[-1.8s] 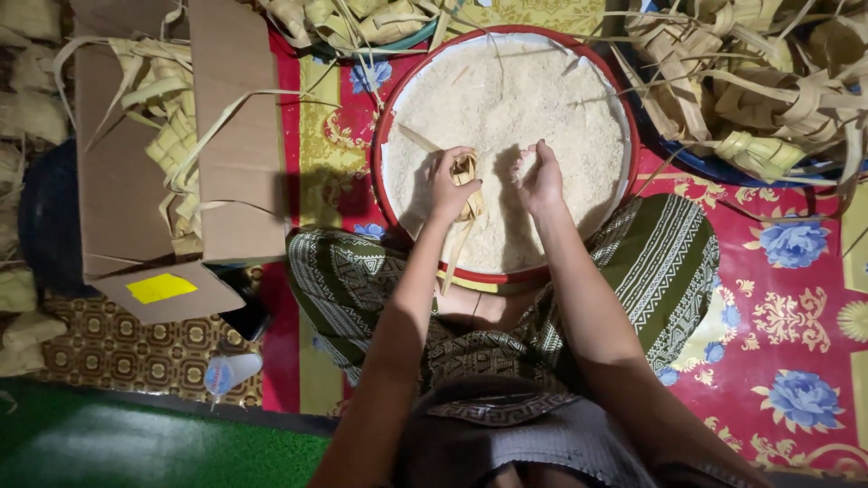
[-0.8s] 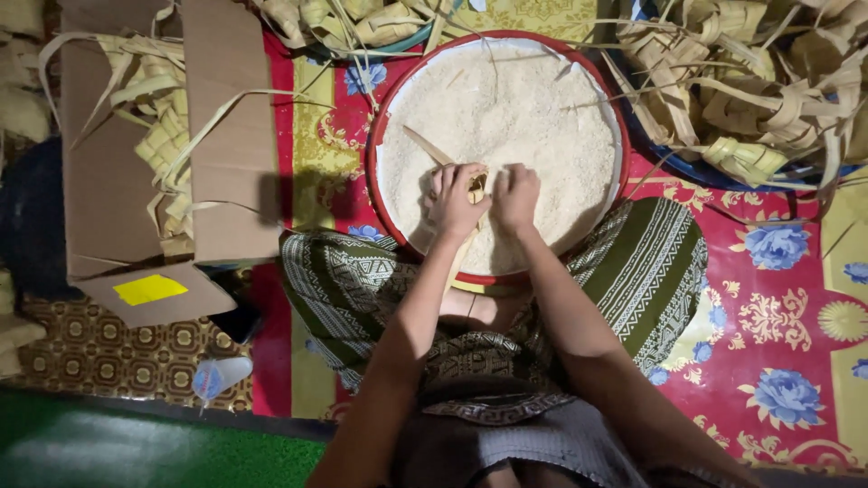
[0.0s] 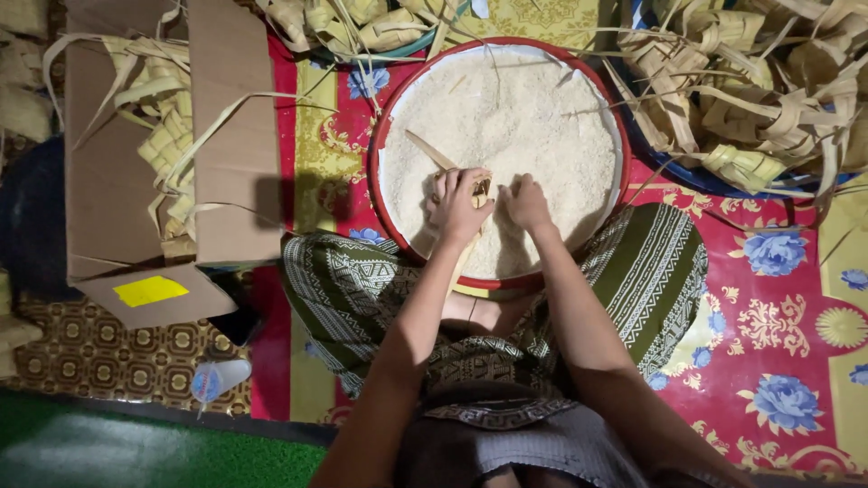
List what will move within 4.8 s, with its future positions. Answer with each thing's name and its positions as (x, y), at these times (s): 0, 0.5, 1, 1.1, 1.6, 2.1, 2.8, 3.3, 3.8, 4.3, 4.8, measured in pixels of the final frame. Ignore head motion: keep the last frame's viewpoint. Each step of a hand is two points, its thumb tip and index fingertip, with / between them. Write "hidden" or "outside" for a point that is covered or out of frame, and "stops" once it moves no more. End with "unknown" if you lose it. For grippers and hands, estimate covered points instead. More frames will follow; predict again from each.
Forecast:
right hand: (497, 188)/(513, 188) (507, 146)/(494, 148) (511, 172)/(513, 173) (523, 173)/(522, 177) (512, 163)/(532, 148) (534, 162)/(522, 173) (497, 197)/(520, 199) (506, 155)/(508, 147) (503, 180)/(511, 172) (492, 149)/(505, 129) (497, 183)/(504, 174)

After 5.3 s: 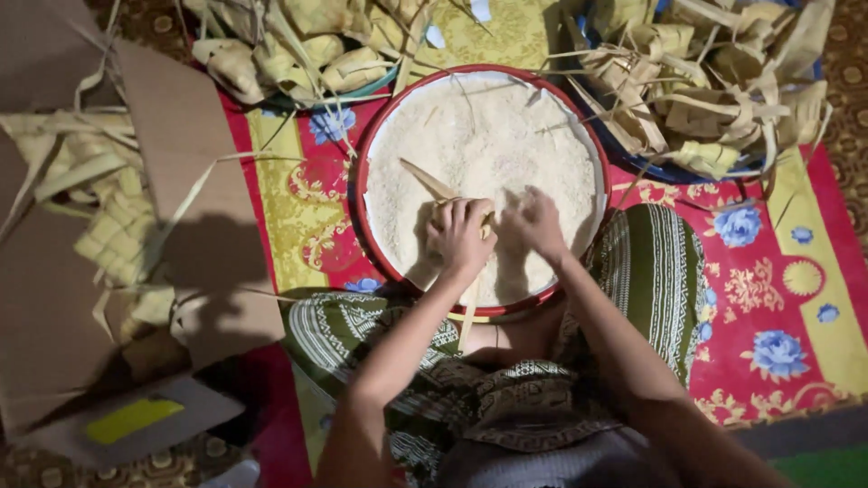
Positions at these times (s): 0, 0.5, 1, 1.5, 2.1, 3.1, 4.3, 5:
right hand: (497, 216)/(520, 188) (526, 179)/(523, 184) (493, 203)/(500, 184) (522, 155)/(517, 183) (510, 213)/(520, 206) (517, 157)/(512, 177) (495, 200)/(492, 177) (506, 183)/(508, 184)

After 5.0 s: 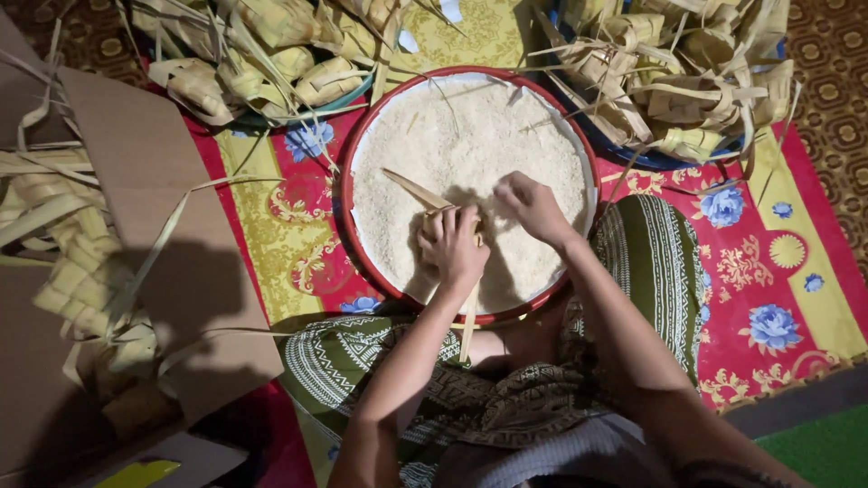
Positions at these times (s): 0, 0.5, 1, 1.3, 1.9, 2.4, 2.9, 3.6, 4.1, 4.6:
right hand: (495, 190)/(496, 191) (521, 201)/(515, 207) (479, 196)/(474, 184) (497, 193)/(496, 190) (529, 182)/(535, 172) (530, 177)/(523, 184) (456, 184)/(450, 165) (494, 157)/(491, 153) (513, 178)/(511, 178) (526, 161)/(514, 163)

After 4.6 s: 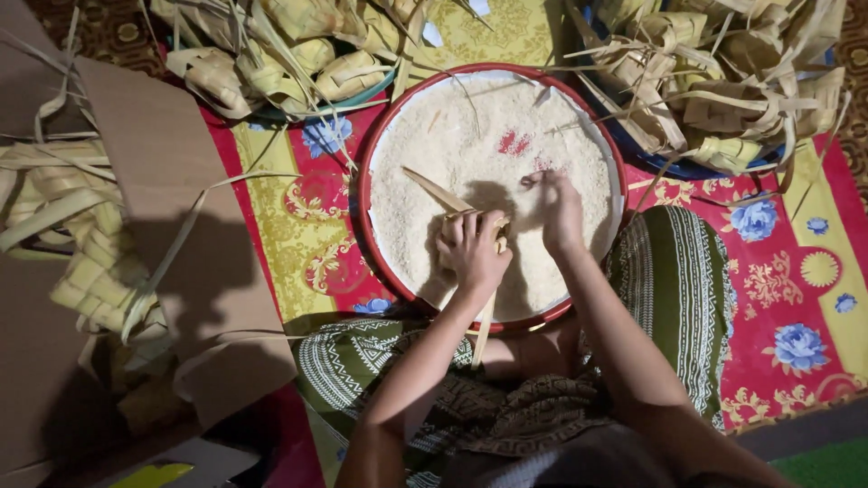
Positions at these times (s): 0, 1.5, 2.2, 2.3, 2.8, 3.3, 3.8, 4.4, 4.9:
woven palm-leaf pouch (ketupat): (479, 232) (481, 234) (484, 234) (484, 234) (489, 235) (494, 236) (491, 237) (495, 237) (488, 247)
left hand: (502, 252)/(499, 220) (506, 250)/(503, 222) (510, 250)/(504, 219) (511, 249)/(504, 218) (511, 249)/(503, 218) (521, 250)/(506, 216) (523, 249)/(503, 217) (524, 245)/(500, 203) (485, 203)/(466, 213)
right hand: (550, 173)/(537, 174) (555, 171)/(537, 182) (519, 187)/(518, 193) (531, 182)/(526, 188) (523, 228)/(537, 214) (536, 225)/(541, 206) (535, 218)/(529, 194) (516, 213)/(508, 197) (536, 248)/(538, 237)

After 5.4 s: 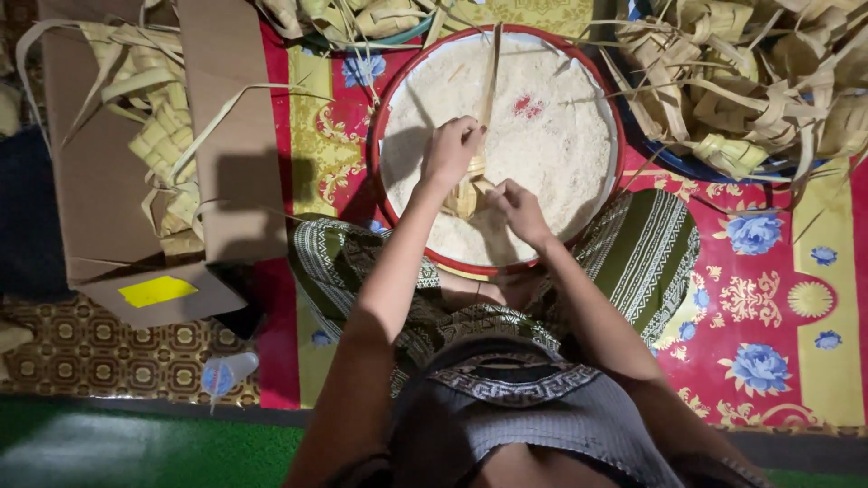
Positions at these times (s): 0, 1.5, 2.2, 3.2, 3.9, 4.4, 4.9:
woven palm-leaf pouch (ketupat): (467, 190) (488, 173) (487, 172) (481, 176) (478, 182) (479, 171) (481, 175)
left hand: (485, 131)/(482, 140) (486, 174)/(470, 145) (482, 189)/(482, 147) (471, 177)/(460, 144) (491, 202)/(466, 153) (488, 199)/(476, 155) (483, 195)/(478, 155)
right hand: (490, 191)/(491, 199) (490, 186)/(490, 149) (502, 168)/(498, 159) (516, 186)/(522, 186) (496, 177)/(503, 172) (499, 171)/(502, 169) (504, 171)/(501, 156)

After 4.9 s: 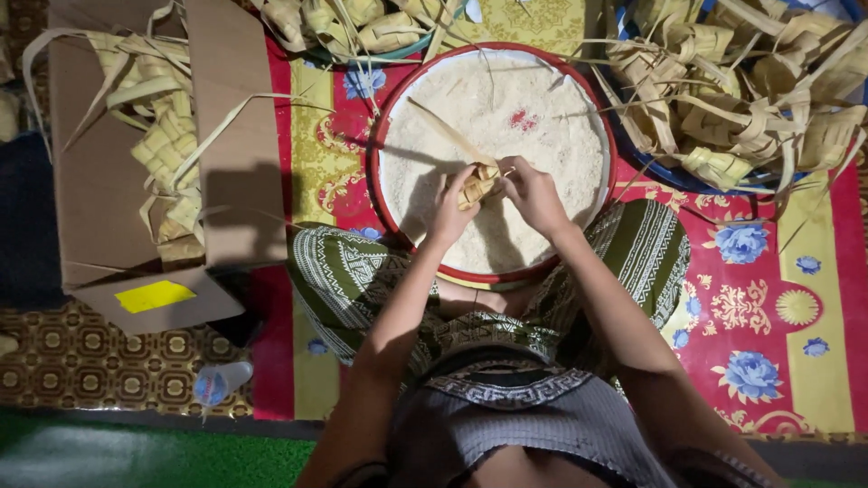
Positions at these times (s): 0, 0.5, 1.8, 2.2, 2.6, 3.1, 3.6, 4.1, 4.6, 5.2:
woven palm-leaf pouch (ketupat): (477, 186) (482, 177) (476, 181) (483, 174) (481, 165) (483, 167) (480, 164) (488, 171) (490, 179) (492, 179)
left hand: (479, 206)/(474, 167) (481, 197)/(450, 152) (477, 159)/(480, 162) (487, 142)/(493, 153) (469, 126)/(485, 135) (470, 125)/(485, 134) (457, 126)/(481, 137) (470, 127)/(494, 145) (483, 145)/(482, 148) (495, 163)/(489, 157)
right hand: (500, 181)/(496, 167) (498, 182)/(494, 160) (472, 185)/(483, 193) (489, 174)/(493, 184) (501, 190)/(505, 188) (491, 206)/(495, 204) (505, 198)/(508, 184) (517, 179)/(516, 176) (496, 177)/(503, 181) (509, 164)/(517, 161)

